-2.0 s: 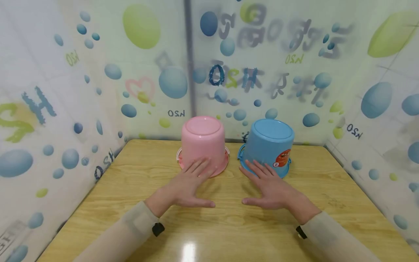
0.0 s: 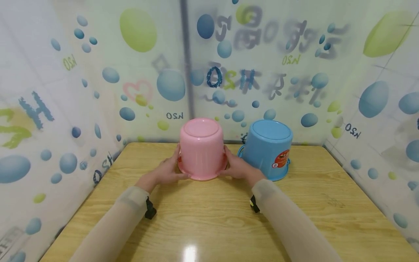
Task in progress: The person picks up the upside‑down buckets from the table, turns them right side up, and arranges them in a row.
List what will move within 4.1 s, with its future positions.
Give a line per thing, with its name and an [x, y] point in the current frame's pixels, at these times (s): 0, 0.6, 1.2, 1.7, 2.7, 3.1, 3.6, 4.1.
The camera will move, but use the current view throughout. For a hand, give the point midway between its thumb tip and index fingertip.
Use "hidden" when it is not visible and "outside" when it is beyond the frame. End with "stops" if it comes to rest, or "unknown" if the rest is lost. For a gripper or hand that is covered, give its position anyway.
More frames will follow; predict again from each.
pink bucket with white handle: [202, 148] [203, 149] [202, 144] [201, 138] [197, 144] stops
left hand: [182, 157] [182, 159] [178, 157] [177, 150] [170, 141] [170, 144] [170, 147] [167, 147]
right hand: [216, 158] [219, 159] [219, 155] [218, 151] [218, 145] stops

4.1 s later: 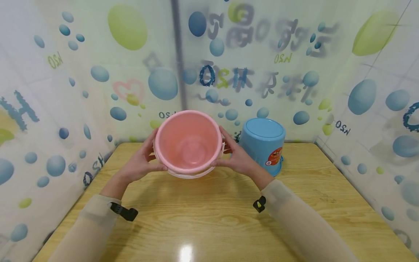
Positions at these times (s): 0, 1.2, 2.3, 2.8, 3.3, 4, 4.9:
left hand: [160, 147] [158, 142] [157, 134] [156, 132] [156, 132] [155, 127] [213, 162]
right hand: [211, 144] [210, 139] [205, 129] [205, 127] [205, 126] [212, 134] [234, 170]

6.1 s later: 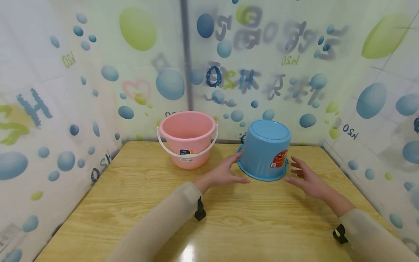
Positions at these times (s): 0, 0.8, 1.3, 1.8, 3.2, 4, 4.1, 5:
blue bucket with red sticker: [265, 150] [265, 150] [265, 149] [262, 146] [261, 150] [259, 150] [259, 149] [253, 149]
left hand: [243, 164] [243, 159] [244, 160] [238, 156] [234, 147] [231, 143] [231, 144] [224, 147]
right hand: [286, 167] [279, 162] [276, 161] [276, 161] [278, 156] stops

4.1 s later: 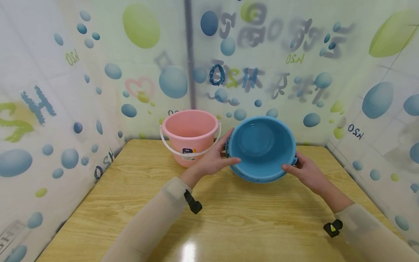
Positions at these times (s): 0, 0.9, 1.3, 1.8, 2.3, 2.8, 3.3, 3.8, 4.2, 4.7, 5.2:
blue bucket with red sticker: [263, 149] [257, 148] [257, 148] [256, 148] [256, 151] [256, 155] [257, 157] [258, 154] [260, 151] [260, 147] [260, 145]
left hand: [234, 143] [227, 146] [227, 146] [228, 143] [227, 142] [227, 140] [230, 142] [232, 138] [233, 135] [234, 131] [234, 128]
right hand: [281, 157] [280, 154] [283, 153] [283, 151] [282, 149] [283, 148] [284, 149] [286, 143] [286, 139] [287, 135] [286, 133]

